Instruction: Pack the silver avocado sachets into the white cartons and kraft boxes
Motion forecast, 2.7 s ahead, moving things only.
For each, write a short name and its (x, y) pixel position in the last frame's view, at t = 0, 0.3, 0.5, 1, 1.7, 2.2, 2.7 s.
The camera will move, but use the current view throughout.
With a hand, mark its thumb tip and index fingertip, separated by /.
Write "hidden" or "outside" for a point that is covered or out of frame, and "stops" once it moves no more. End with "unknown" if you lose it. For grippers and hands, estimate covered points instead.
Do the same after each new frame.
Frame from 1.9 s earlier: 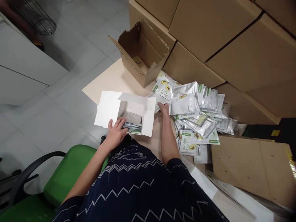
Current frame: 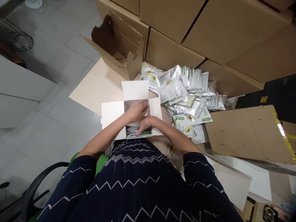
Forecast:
silver avocado sachet: (134, 106) (142, 116) hidden hidden hidden hidden hidden
small green and silver sachet: hidden hidden hidden hidden hidden (145, 69) (150, 64)
left hand: (145, 107)/(145, 108) (143, 119)/(139, 121) (141, 123)/(138, 123) (145, 117)/(145, 115) (138, 130)/(143, 122) stops

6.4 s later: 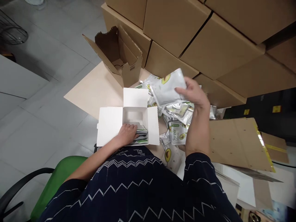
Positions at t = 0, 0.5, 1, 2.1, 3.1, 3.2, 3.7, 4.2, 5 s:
silver avocado sachet: (169, 88) (133, 115) (137, 125) hidden hidden hidden hidden hidden hidden
silver avocado sachet: hidden (155, 105) (155, 105) (155, 104) (131, 116) (132, 118) (136, 122) hidden hidden
left hand: (138, 134)/(136, 129) (138, 134)/(136, 128) (134, 126)/(135, 123) (135, 127)/(136, 128) (133, 126)/(136, 125) stops
right hand: (173, 89)/(172, 84) (138, 117)/(131, 117) unknown

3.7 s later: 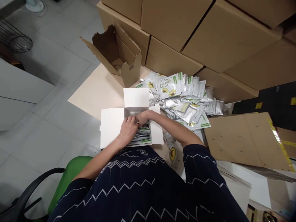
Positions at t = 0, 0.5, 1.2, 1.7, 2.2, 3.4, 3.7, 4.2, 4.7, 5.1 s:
silver avocado sachet: hidden hidden (158, 91) (137, 112) (143, 118) (136, 114) (138, 116) hidden hidden hidden
silver avocado sachet: hidden hidden hidden hidden hidden hidden hidden (165, 105) (172, 108) (163, 102)
left hand: (137, 125)/(136, 126) (136, 127)/(136, 129) (136, 126)/(137, 126) (136, 124)/(140, 121) (137, 125)/(139, 124) (136, 120)/(139, 118) (140, 122)/(140, 116) (144, 125)/(141, 122) (142, 123)/(140, 123) (142, 125)/(139, 124)
right hand: (141, 127)/(138, 124) (149, 89)/(150, 88) (160, 91)/(160, 89) (146, 111)/(140, 110) (157, 118)/(150, 120) unknown

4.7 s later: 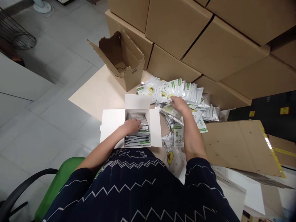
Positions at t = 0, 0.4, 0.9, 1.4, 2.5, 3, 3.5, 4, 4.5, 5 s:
white carton: (137, 126) (137, 126) (137, 126) (137, 126) (121, 113) (121, 112) (123, 112) (122, 112) (122, 110) (122, 110)
silver avocado sachet: (172, 112) (164, 105) (135, 116) (134, 116) hidden hidden hidden hidden hidden hidden
left hand: (142, 125)/(140, 125) (141, 127)/(139, 126) (134, 122)/(135, 122) (143, 137)/(140, 137) (100, 126)/(98, 123) (108, 123)/(112, 123) (112, 119)/(105, 112) (107, 123)/(111, 117) (110, 127)/(111, 119) (113, 117)/(99, 100)
right hand: (172, 103)/(169, 103) (174, 102)/(173, 98) (141, 116)/(137, 116) (138, 116)/(137, 116) (148, 120)/(144, 114) (136, 109)/(137, 103) (136, 109)/(137, 103) (143, 121)/(136, 115) (141, 125)/(139, 117) (136, 115)/(140, 95)

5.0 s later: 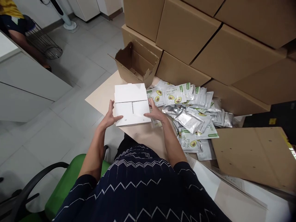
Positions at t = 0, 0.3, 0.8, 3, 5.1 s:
white carton: (132, 109) (132, 108) (133, 113) (131, 73) (131, 73)
open kraft box: hidden hidden hidden (132, 105) (136, 112)
left hand: (123, 116)/(111, 99) (123, 115)/(109, 97) (121, 122)/(124, 113) unknown
right hand: (144, 115)/(149, 96) (143, 112)/(150, 93) (148, 115)/(143, 110) (160, 120)/(155, 121) (158, 115)/(159, 115)

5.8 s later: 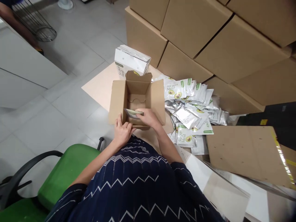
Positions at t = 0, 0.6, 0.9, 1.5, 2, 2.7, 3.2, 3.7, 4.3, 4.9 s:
small green and silver sachet: (133, 113) (135, 123) hidden hidden hidden hidden hidden hidden hidden hidden
silver avocado sachet: hidden hidden hidden (160, 85) (162, 92) (156, 97) (138, 111) (137, 116) (138, 123) (141, 123)
left hand: (134, 128)/(133, 126) (133, 127)/(132, 120) (132, 126)/(133, 124) (128, 128)/(128, 129) (128, 127)/(128, 129) (130, 127)/(131, 129) (133, 128)/(134, 131) (133, 128)/(134, 130) stops
right hand: (137, 114)/(134, 114) (136, 125)/(138, 125) (136, 124)/(137, 128) (156, 91)/(161, 84) (158, 92)/(160, 91) (165, 99)/(159, 97) (141, 109)/(139, 109) (141, 113)/(140, 114) (140, 126)/(142, 128) (177, 91)/(182, 90)

